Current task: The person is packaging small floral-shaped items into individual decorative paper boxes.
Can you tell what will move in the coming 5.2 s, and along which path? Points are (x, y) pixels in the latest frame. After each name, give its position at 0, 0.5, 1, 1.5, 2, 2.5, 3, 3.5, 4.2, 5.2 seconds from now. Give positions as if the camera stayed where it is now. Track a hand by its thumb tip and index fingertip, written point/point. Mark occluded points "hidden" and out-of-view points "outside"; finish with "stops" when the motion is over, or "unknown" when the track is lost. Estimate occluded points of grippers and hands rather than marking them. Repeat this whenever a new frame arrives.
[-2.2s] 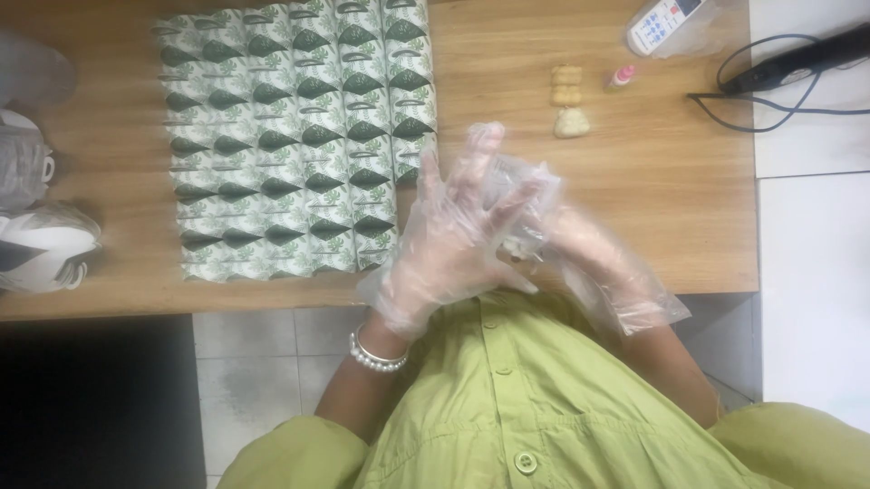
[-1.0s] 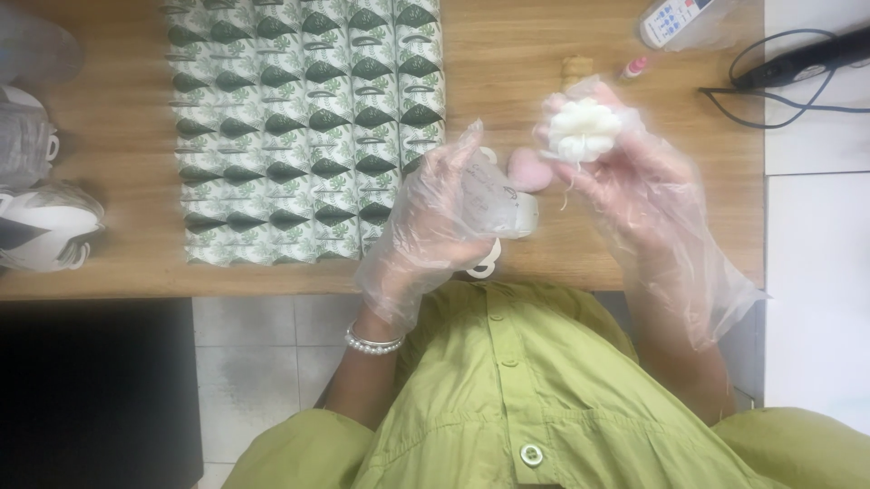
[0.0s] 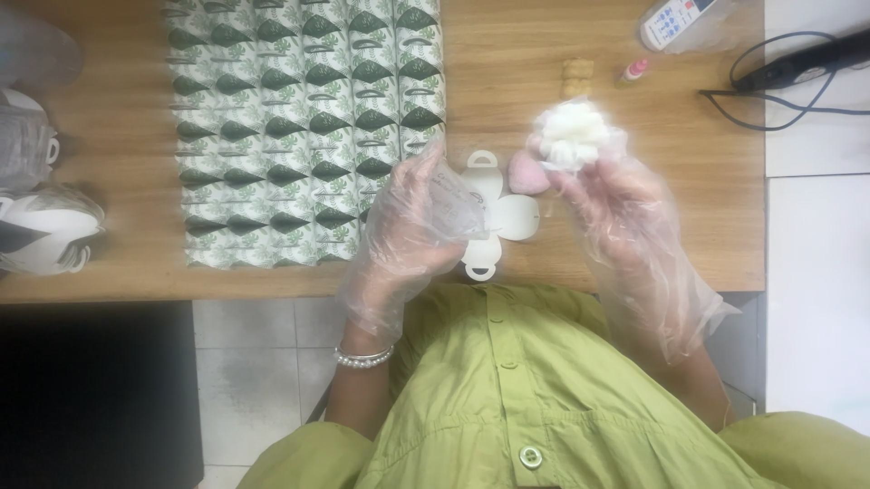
white flower-shaped candle: (572, 134) (565, 141) (567, 148) (584, 130) (578, 126) (576, 133) (626, 148) (607, 139) (581, 128) (555, 126)
right hand: (600, 154)/(570, 118) (604, 153)/(579, 111) (594, 149)/(547, 144) (606, 142)/(571, 117) (597, 146)/(589, 113) (593, 140)/(559, 126) (614, 115)/(623, 125) (588, 119)/(584, 117) (609, 121)/(559, 105) (595, 118)/(558, 95)

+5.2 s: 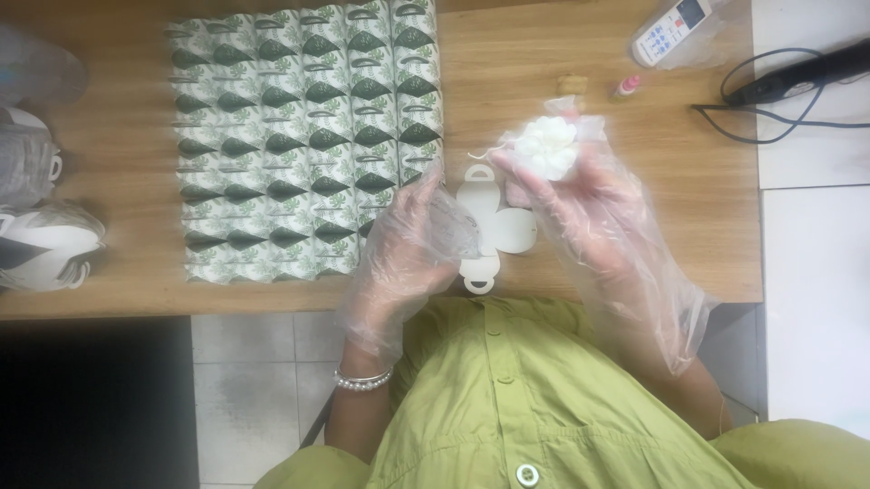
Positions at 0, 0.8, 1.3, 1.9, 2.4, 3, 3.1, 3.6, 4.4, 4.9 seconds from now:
white flower-shaped candle: (548, 147) (549, 158) (529, 174) (492, 222) (493, 236) (509, 238) (504, 234) (503, 230) (511, 211) (513, 200)
small clear plastic bag: (453, 228) (454, 224) (454, 220) (483, 222) (489, 230) (510, 230) (504, 227) (506, 216) (506, 181) (519, 190)
left hand: (454, 254)/(435, 161) (455, 253)/(434, 159) (456, 240)/(434, 150) (467, 245)/(470, 146) (494, 261)/(497, 154) (524, 263)/(501, 155) (533, 258)/(510, 143) (427, 180)/(456, 152) (498, 192)/(485, 164) (515, 201)/(517, 188)
right hand: (586, 139)/(550, 116) (570, 176)/(557, 112) (551, 183)/(532, 150) (508, 217)/(501, 209) (515, 234)/(505, 217) (543, 214)/(533, 184) (539, 226)/(516, 206) (532, 200)/(528, 197) (561, 172)/(555, 167) (566, 174)/(604, 130)

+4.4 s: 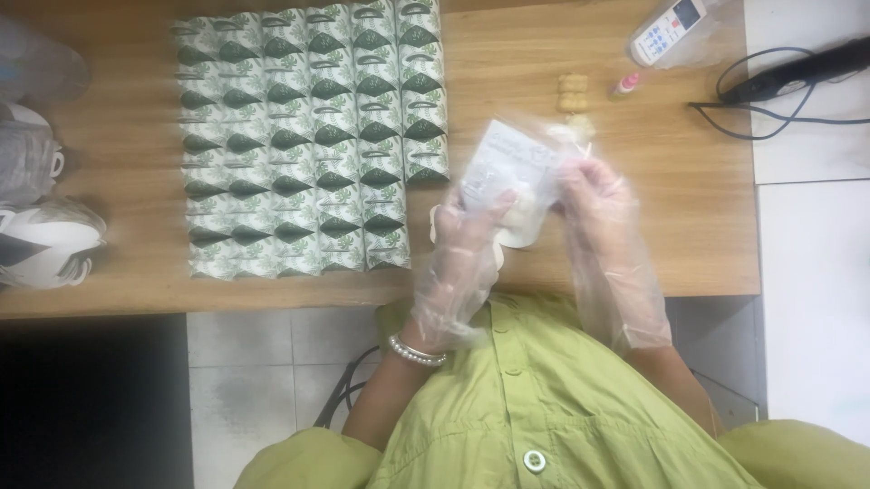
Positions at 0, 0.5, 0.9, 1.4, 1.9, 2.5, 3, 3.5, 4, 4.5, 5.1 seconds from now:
white flower-shaped candle: (515, 209) (519, 197) (500, 224) (530, 263) (531, 268) (530, 274) (531, 274) (532, 278) (485, 187) (516, 181) hidden
small clear plastic bag: (510, 179) (525, 187) (500, 220) (531, 243) (531, 252) (525, 260) (522, 268) (525, 275) (485, 192) (509, 195) (493, 230)
left hand: (503, 190)/(489, 162) (521, 198)/(523, 185) (498, 219)/(496, 198) (540, 278)/(538, 190) (546, 284)/(538, 185) (541, 286)/(512, 173) (539, 289)/(521, 202) (540, 300)/(535, 247) (463, 192)/(469, 178) (455, 237)/(466, 216) (468, 244)/(430, 202)
right hand: (565, 171)/(559, 166) (573, 170)/(611, 128) (537, 206)/(534, 213) (542, 210)/(531, 212) (535, 227)/(518, 210) (526, 216)/(504, 220) (499, 247)/(481, 240) (489, 276)/(468, 263) (514, 209)/(506, 179) (512, 189)/(507, 177) (492, 218)/(499, 210)

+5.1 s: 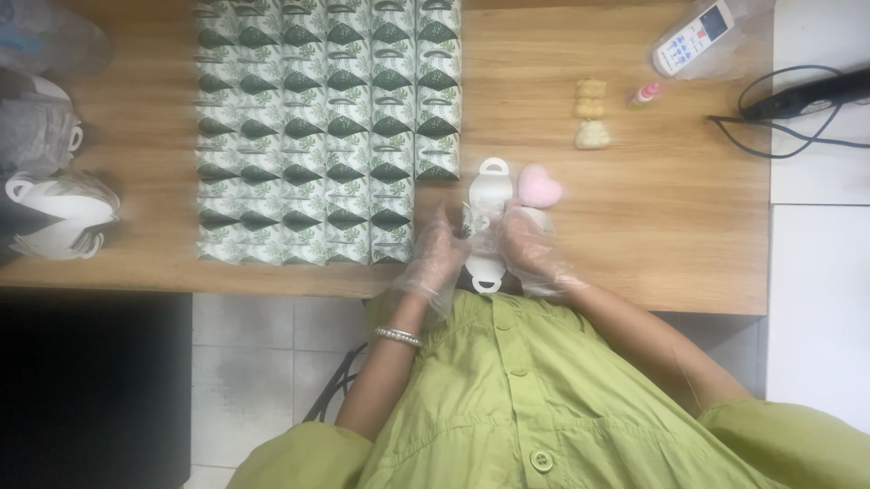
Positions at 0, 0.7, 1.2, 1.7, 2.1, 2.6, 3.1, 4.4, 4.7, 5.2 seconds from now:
small clear plastic bag: (498, 231) (485, 236) (483, 239) (485, 248) hidden hidden hidden hidden hidden hidden
green and white folding paper box: (489, 227) (492, 230) (487, 241) (490, 245) (493, 235) (496, 231) (498, 222) (507, 217) (511, 216) (565, 165)
left hand: (473, 244)/(436, 201) (510, 215)/(467, 151) (472, 220)/(472, 198) (465, 285)/(510, 207) (479, 251)/(493, 203) (485, 252)/(493, 211) (498, 237)/(497, 196) (506, 239)/(501, 192) (500, 242)/(508, 185) (565, 209)/(557, 121)
right hand: (497, 219)/(504, 212) (479, 225)/(471, 237) (478, 226)/(477, 228) (490, 231)/(482, 227) (491, 236)/(485, 230) (511, 226)/(506, 230) (504, 227)/(489, 204) (524, 222)/(528, 187) (531, 222)/(531, 185) (576, 177)/(587, 116)

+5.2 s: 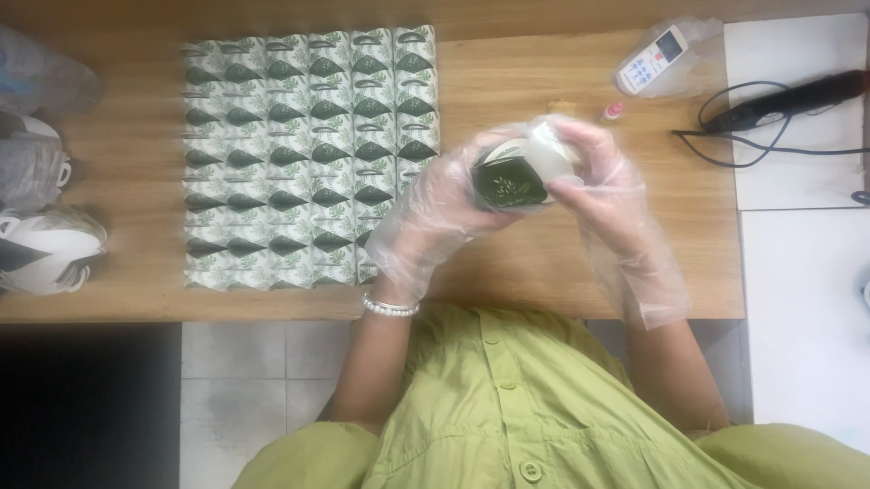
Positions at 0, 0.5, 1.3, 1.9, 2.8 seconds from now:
green and white folding paper box: (519, 171) (517, 187) (502, 177) (498, 180) (499, 201)
left hand: (538, 216)/(527, 133) (537, 228)/(514, 137) (529, 212)/(498, 148) (528, 207)/(444, 106) (526, 221)/(451, 99)
right hand: (550, 185)/(558, 128) (528, 211)/(527, 155) (515, 197)/(509, 156) (523, 192)/(523, 168) (524, 202)/(511, 185)

